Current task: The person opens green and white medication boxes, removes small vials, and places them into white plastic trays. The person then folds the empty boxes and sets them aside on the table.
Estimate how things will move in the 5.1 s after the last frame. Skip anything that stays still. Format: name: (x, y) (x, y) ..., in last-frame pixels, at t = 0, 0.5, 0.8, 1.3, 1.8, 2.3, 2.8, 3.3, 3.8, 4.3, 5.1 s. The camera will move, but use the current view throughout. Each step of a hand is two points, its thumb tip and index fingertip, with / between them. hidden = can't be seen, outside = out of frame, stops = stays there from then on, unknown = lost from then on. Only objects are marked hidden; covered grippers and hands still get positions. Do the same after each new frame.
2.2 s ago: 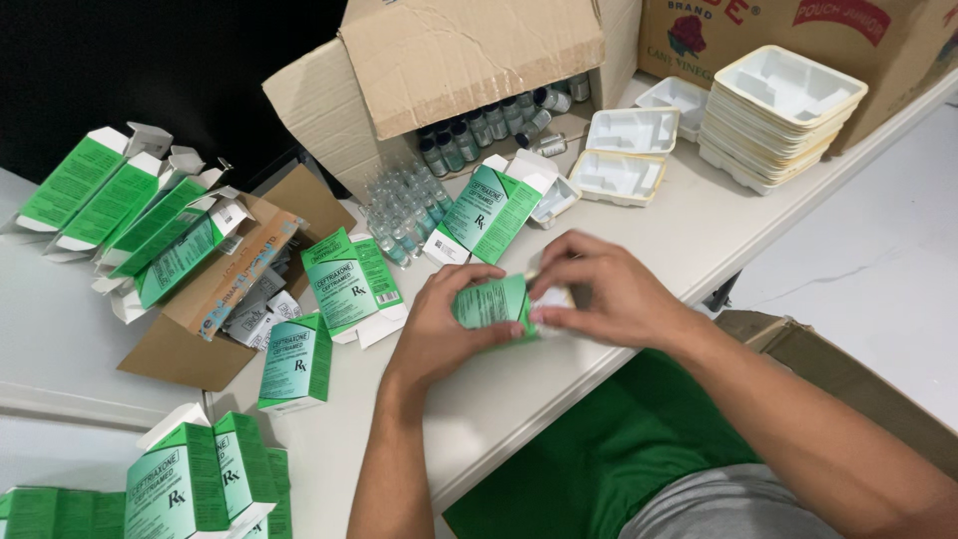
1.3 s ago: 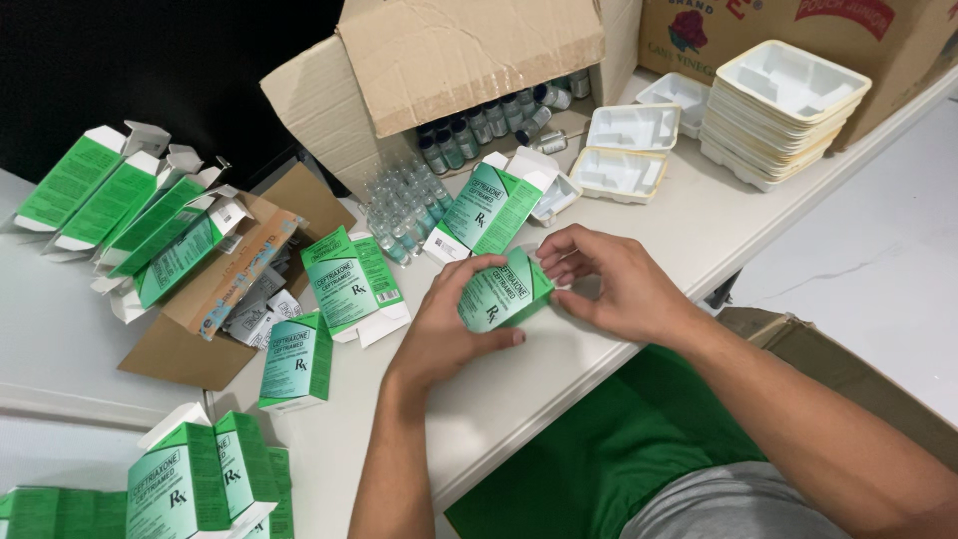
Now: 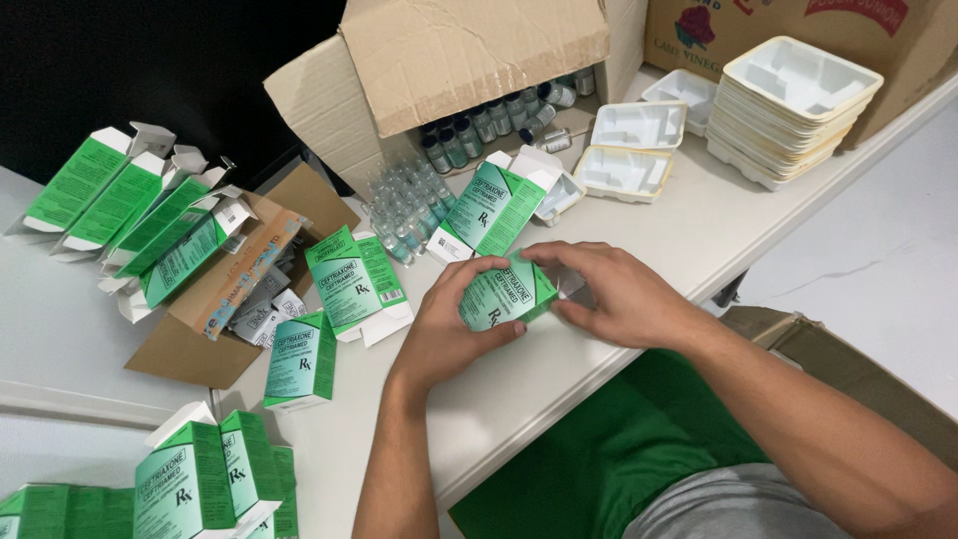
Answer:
right hand: (558, 309)/(526, 253) (573, 288)/(546, 251) (563, 290)/(545, 253) (559, 298)/(538, 270) stops

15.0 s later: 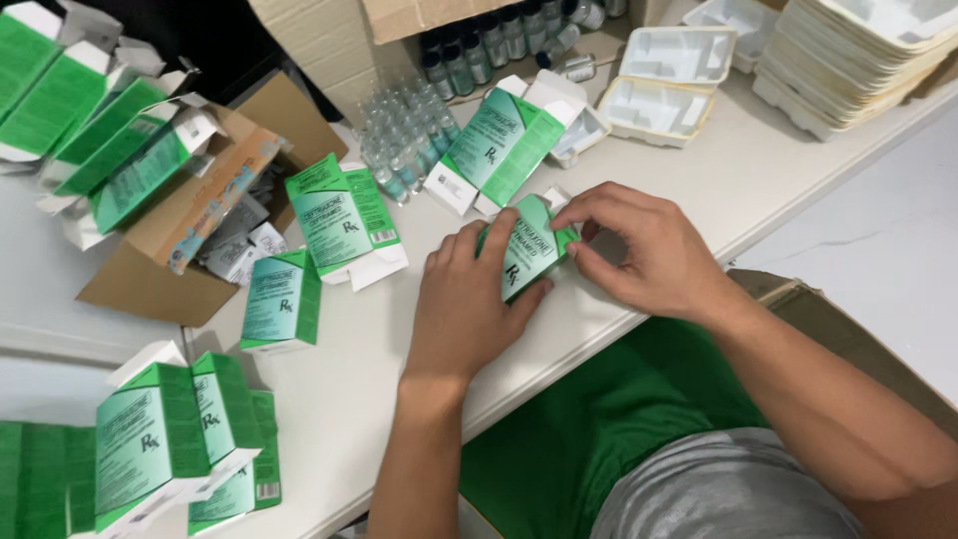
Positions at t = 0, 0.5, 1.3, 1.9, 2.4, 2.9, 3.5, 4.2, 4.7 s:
green and white medication box: (527, 247) (524, 243) (496, 275) (527, 284) (509, 271) stops
left hand: (544, 286)/(508, 208) (542, 277)/(519, 205) (516, 322)/(458, 271) (539, 357)/(481, 290) (513, 332)/(462, 282) (511, 334)/(466, 294) (507, 333)/(469, 300) (503, 334)/(468, 305) (501, 333)/(469, 308)
right hand: (577, 251)/(558, 224) (569, 255)/(555, 205) (563, 291)/(535, 243) (579, 240)/(557, 204) (572, 245)/(557, 207) (570, 253)/(552, 220) (568, 254)/(554, 226) stops

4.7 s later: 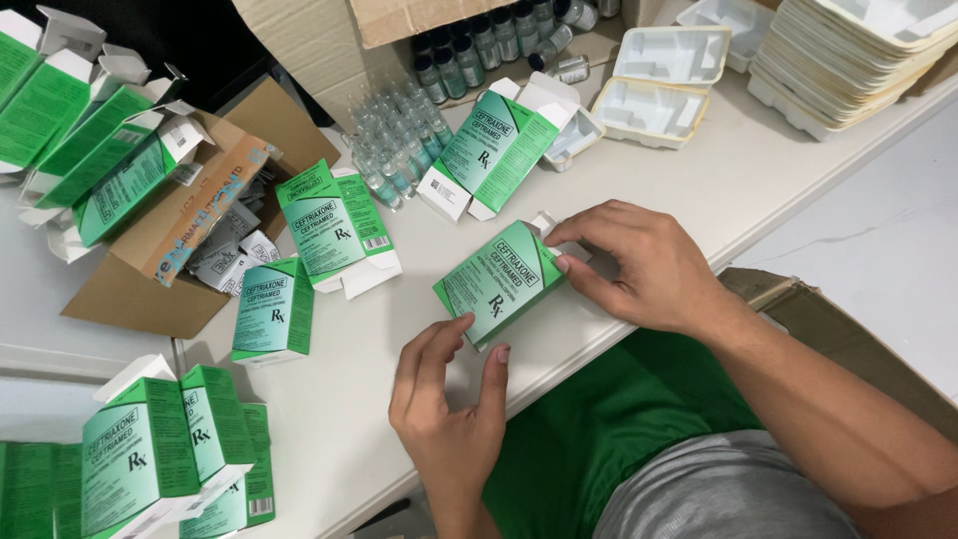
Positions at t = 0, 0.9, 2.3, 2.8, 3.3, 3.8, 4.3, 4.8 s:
left hand: (499, 347)/(466, 321) (499, 348)/(474, 331) (515, 344)/(479, 312) (515, 346)/(482, 320) (528, 343)/(485, 306) (533, 342)/(481, 293) stops

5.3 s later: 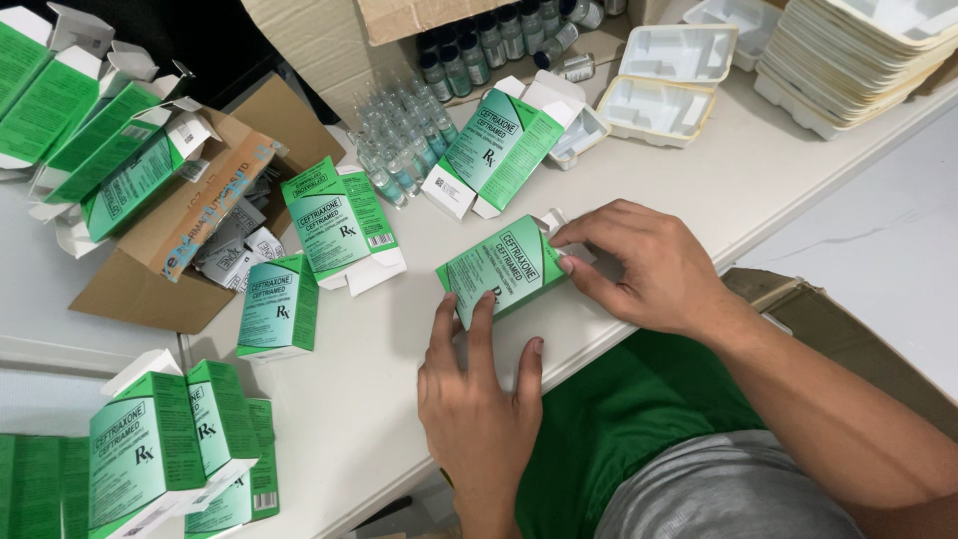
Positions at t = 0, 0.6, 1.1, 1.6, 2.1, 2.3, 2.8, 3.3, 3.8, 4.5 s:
green and white medication box: (501, 273) (500, 276) (500, 281) (493, 280) (497, 294) (497, 293) (496, 294) (508, 308) stops
left hand: (532, 344)/(483, 298) (526, 344)/(483, 304) (520, 350)/(488, 320) (535, 365)/(480, 322) (561, 378)/(506, 355) (558, 379)/(506, 356) (562, 378)/(479, 359) (558, 381)/(474, 366) (555, 384)/(476, 372) (550, 386)/(475, 373)
right hand: (567, 264)/(559, 243) (568, 263)/(558, 242) (566, 259)/(557, 240) (563, 265)/(561, 254) (566, 264)/(555, 248) (565, 264)/(556, 247) (559, 262)/(545, 220) (574, 268)/(564, 247) (582, 292)/(538, 245) (585, 298)/(546, 246)

